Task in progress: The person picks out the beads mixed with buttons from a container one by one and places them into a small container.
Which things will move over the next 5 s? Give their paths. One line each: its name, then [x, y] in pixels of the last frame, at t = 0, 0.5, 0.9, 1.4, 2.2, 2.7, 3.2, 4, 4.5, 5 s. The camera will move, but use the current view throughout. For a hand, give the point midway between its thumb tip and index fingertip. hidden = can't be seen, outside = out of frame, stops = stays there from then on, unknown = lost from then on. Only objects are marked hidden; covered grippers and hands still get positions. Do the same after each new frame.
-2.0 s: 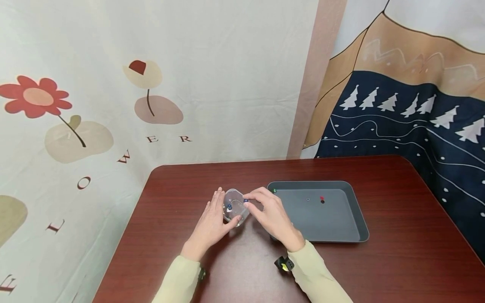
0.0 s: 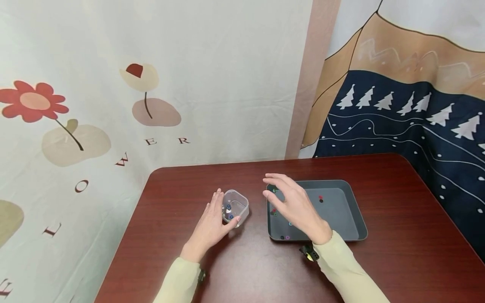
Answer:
dark brown bead: [271, 201] [271, 201] [271, 201] [271, 201] [271, 201] [271, 201] [270, 202] [272, 202] [275, 195] [277, 190]
right hand: [257, 188] [269, 183] [271, 185] [268, 191] [266, 199] [263, 201] [263, 204] [264, 203] [269, 197] [272, 192]

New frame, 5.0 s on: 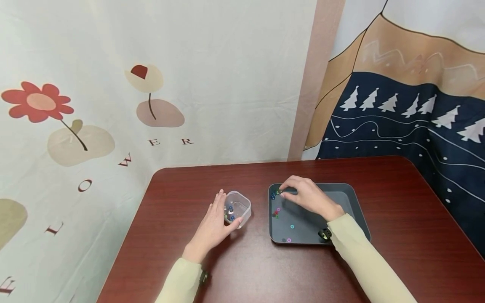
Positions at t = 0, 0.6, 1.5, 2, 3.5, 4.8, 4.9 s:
dark brown bead: [280, 192] [278, 187] [253, 192] [241, 198] hidden hidden hidden
right hand: [274, 193] [272, 190] [246, 194] [234, 201] [253, 198] [280, 188] [281, 187]

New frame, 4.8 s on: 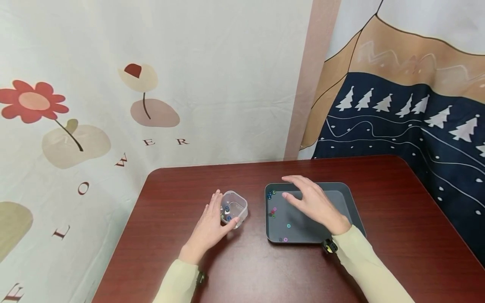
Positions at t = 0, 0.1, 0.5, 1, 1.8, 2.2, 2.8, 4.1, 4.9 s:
right hand: [276, 188] [277, 186] [277, 186] [269, 190] [263, 196] [263, 199] [263, 201] [264, 202] [258, 195]

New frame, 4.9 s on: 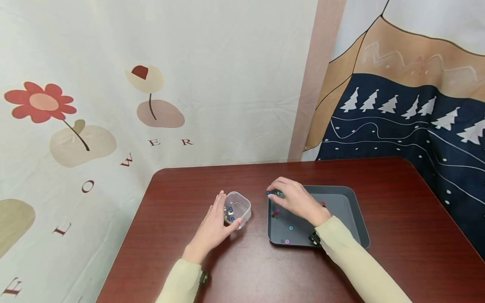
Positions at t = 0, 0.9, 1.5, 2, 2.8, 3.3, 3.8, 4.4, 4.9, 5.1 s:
blue bead: [268, 193] [242, 203] [236, 205] [235, 207] stops
right hand: [261, 196] [236, 205] [229, 207] [229, 206] [251, 193] [266, 185] [272, 185] [271, 192] [269, 197] [269, 197]

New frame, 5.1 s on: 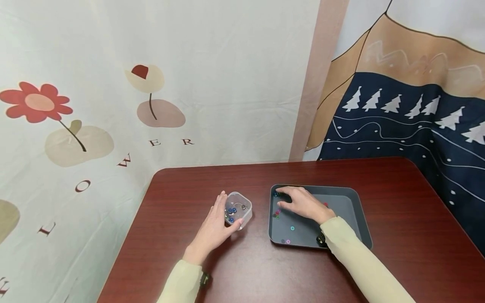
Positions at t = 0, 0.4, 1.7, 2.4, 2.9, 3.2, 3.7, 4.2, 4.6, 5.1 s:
green bead: [280, 194] [280, 194] [281, 197] [284, 196] [288, 189] [290, 189] [287, 189] [280, 191] [270, 192] [252, 197]
right hand: [270, 197] [272, 197] [275, 202] [277, 198] [281, 191] [282, 191] [279, 191] [273, 193] [263, 195] [244, 198]

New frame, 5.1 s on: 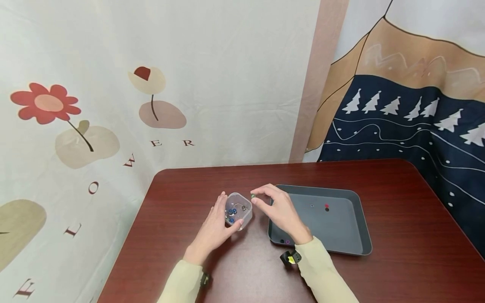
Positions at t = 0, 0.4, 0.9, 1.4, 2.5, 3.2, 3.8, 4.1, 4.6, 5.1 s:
green bead: [252, 196] [244, 200] [240, 202] [240, 205] hidden hidden hidden hidden hidden hidden
right hand: [245, 198] [236, 202] [232, 205] [231, 207] [240, 205] [266, 194] [279, 184] [278, 182] [275, 186] [272, 193]

